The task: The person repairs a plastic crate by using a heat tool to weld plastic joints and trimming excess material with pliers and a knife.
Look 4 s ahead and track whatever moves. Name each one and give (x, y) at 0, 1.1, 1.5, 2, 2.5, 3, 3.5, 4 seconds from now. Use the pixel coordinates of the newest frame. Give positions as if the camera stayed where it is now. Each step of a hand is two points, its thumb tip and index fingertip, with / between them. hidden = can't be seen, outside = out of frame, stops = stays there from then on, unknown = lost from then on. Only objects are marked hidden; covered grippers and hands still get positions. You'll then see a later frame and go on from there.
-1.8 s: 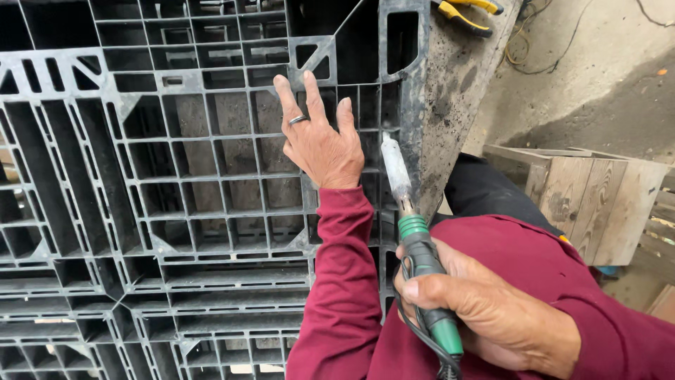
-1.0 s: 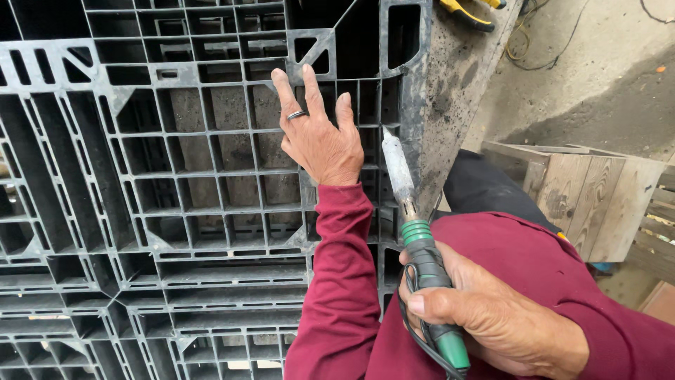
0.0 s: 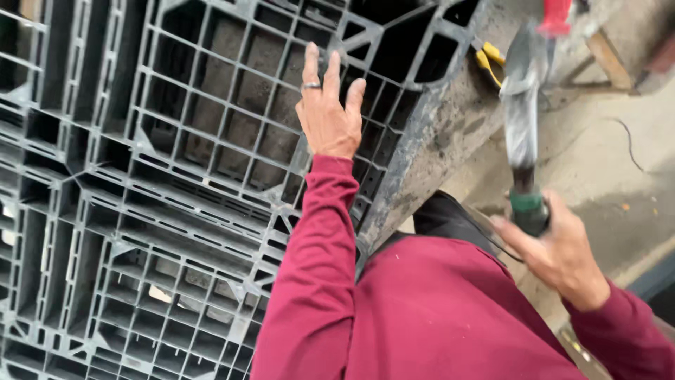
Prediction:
green-handled soldering iron: (525, 198) (551, 134) (565, 122) (560, 87) (575, 92) (585, 115) (576, 149) (615, 142)
left hand: (359, 84)/(333, 57) (446, 163)/(381, 134) (448, 165)/(385, 135) (450, 156)/(381, 134) (467, 175)/(418, 163) (441, 173)/(419, 168) (426, 162)/(408, 167) (422, 176)/(407, 171)
right hand: (502, 223)/(519, 210) (575, 165)/(544, 110) (595, 152)/(553, 100) (594, 112)/(547, 63) (617, 112)/(567, 66) (619, 142)/(580, 99) (607, 177)/(578, 136) (663, 171)/(608, 118)

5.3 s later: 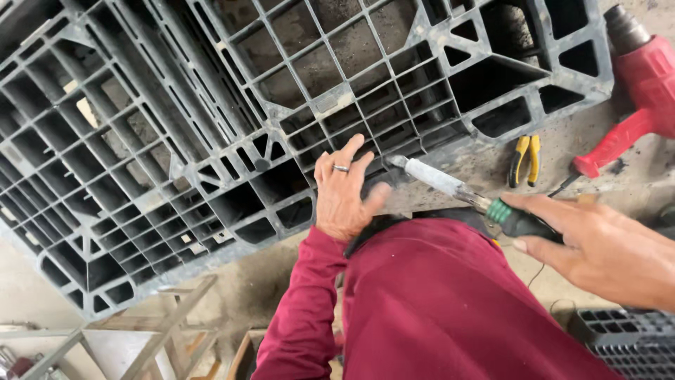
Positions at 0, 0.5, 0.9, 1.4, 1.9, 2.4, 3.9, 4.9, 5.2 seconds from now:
green-handled soldering iron: (498, 211) (501, 201) (499, 206) (497, 205) (496, 204) (492, 183) (495, 201) (491, 196) (489, 196)
left hand: (390, 198)/(368, 158) (374, 170)/(368, 162) (376, 169)/(369, 160) (373, 169)/(366, 160) (372, 168)/(367, 157) (371, 167)/(367, 157) (396, 189)/(352, 149) (392, 185)/(352, 151) (391, 183)/(351, 150)
right hand: (514, 241)/(504, 190) (528, 233)/(508, 191) (525, 236)/(514, 196) (519, 231)/(508, 198) (524, 211)/(529, 222) (521, 170)/(546, 215) (510, 230)/(495, 177) (502, 225)/(487, 170) (503, 223)/(485, 169)

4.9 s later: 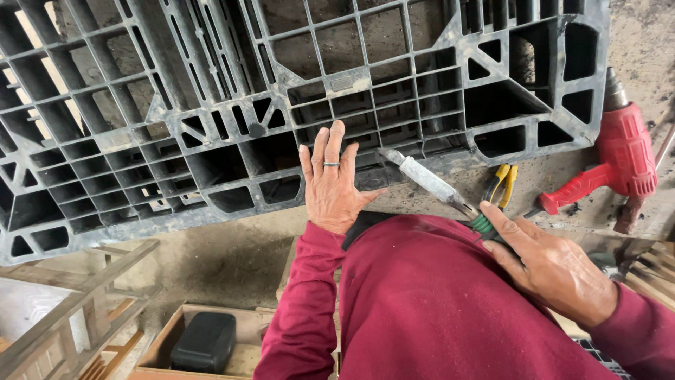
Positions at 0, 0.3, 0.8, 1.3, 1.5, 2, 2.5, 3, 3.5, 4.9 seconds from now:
green-handled soldering iron: (482, 224) (481, 223) (488, 242) (433, 300) (430, 284) (432, 260) (442, 257) (459, 255) (462, 277) (437, 278)
left hand: (383, 192)/(354, 147) (383, 190)/(353, 147) (376, 200)/(352, 142) (409, 113)/(420, 92) (449, 93)/(468, 73) (467, 96)/(478, 54) (465, 94)/(476, 53) (467, 97)/(476, 55) (466, 95)/(477, 54) (462, 83)/(480, 51)
right hand: (485, 253)/(484, 197) (487, 252)/(483, 197) (497, 267)/(491, 236) (442, 322)/(427, 320) (446, 304)/(416, 294) (448, 288)/(415, 270) (464, 284)/(447, 296) (488, 280)/(478, 302) (482, 307)/(447, 292) (426, 298)/(451, 268)

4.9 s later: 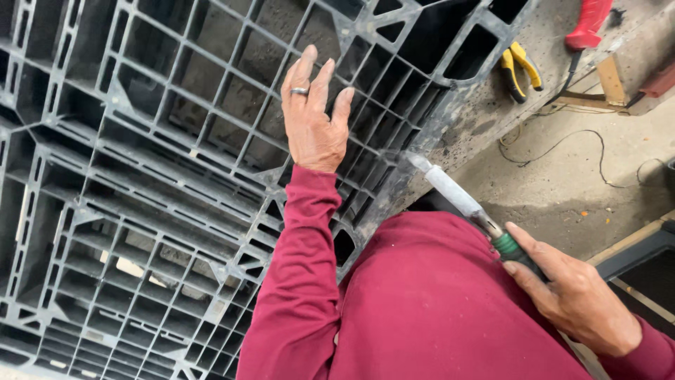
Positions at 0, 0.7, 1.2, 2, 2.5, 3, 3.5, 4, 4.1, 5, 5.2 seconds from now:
green-handled soldering iron: (504, 243) (500, 233) (495, 238) (487, 243) (486, 238) (493, 246) (499, 247) (492, 250) (495, 248) (488, 238) (489, 229)
left hand: (350, 91)/(331, 62) (344, 91)/(327, 62) (345, 90)/(329, 60) (391, 76)/(376, 34) (391, 79)/(376, 34) (385, 78)/(372, 32) stops
right hand: (511, 270)/(509, 221) (499, 260)/(505, 206) (491, 263)/(498, 212) (481, 269)/(496, 217) (481, 266)/(494, 211) (488, 277)/(501, 219) (493, 274)/(505, 223) (489, 277)/(497, 223) (492, 276)/(500, 219) (487, 269)/(496, 212) (489, 262)/(495, 205)

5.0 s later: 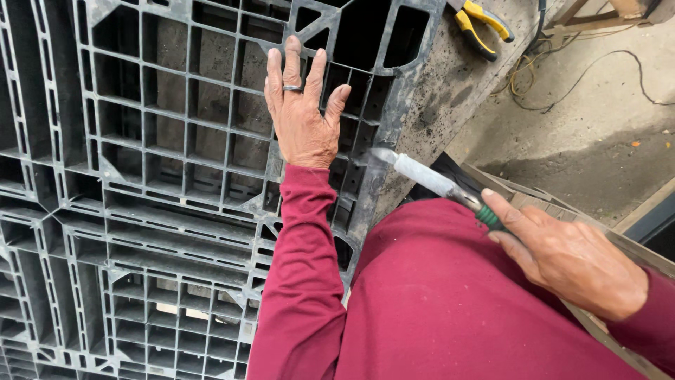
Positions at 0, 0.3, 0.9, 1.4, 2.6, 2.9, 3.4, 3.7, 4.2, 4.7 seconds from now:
green-handled soldering iron: (487, 214) (484, 206) (495, 214) (497, 214) (569, 184) (576, 184) (317, 113) (302, 132) (351, 67) (375, 59)
left hand: (347, 86)/(322, 50) (347, 86)/(322, 50) (348, 83)/(323, 47) (348, 82)/(323, 46) (332, 91)/(306, 63) (301, 104)/(278, 82) (344, 218)/(315, 185) (303, 227)/(291, 191) (381, 255)/(372, 200) (199, 139)/(193, 123)
right hand: (494, 245)/(490, 186) (492, 239)/(485, 180) (499, 244)/(498, 187) (499, 241)/(504, 192) (581, 219)/(575, 148) (592, 233)/(574, 182) (307, 151)/(316, 119) (331, 167)/(321, 139) (368, 181)/(339, 170) outside

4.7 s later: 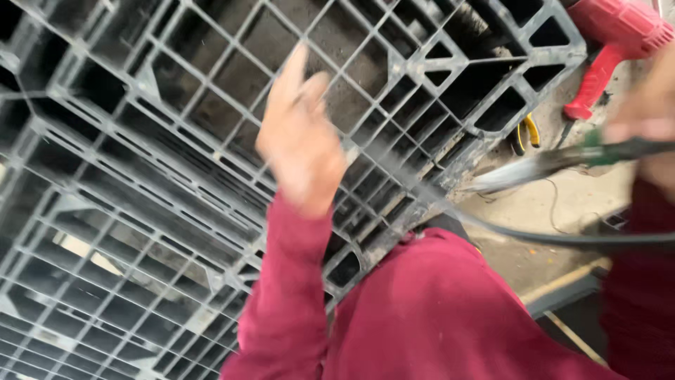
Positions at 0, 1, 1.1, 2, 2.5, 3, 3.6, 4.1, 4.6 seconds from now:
green-handled soldering iron: (597, 151) (447, 77) (418, 98) (398, 94) (385, 106) (370, 144) (374, 164) (367, 168) (370, 148)
left hand: (323, 95)/(309, 67) (235, 39)/(248, 24) (233, 33)/(237, 22) (384, 80)/(323, 32) (383, 227)/(367, 190) (427, 229)/(419, 222) (486, 239)/(486, 218) (505, 194)/(495, 157) (434, 191)/(365, 163)
right hand: (667, 100)/(655, 95) (427, 41)/(451, 41) (389, 91)/(411, 85) (382, 86)/(408, 84) (380, 89)/(408, 89) (395, 139)/(409, 124) (414, 150)/(416, 130) (381, 137)/(396, 116) (379, 100)/(404, 93)

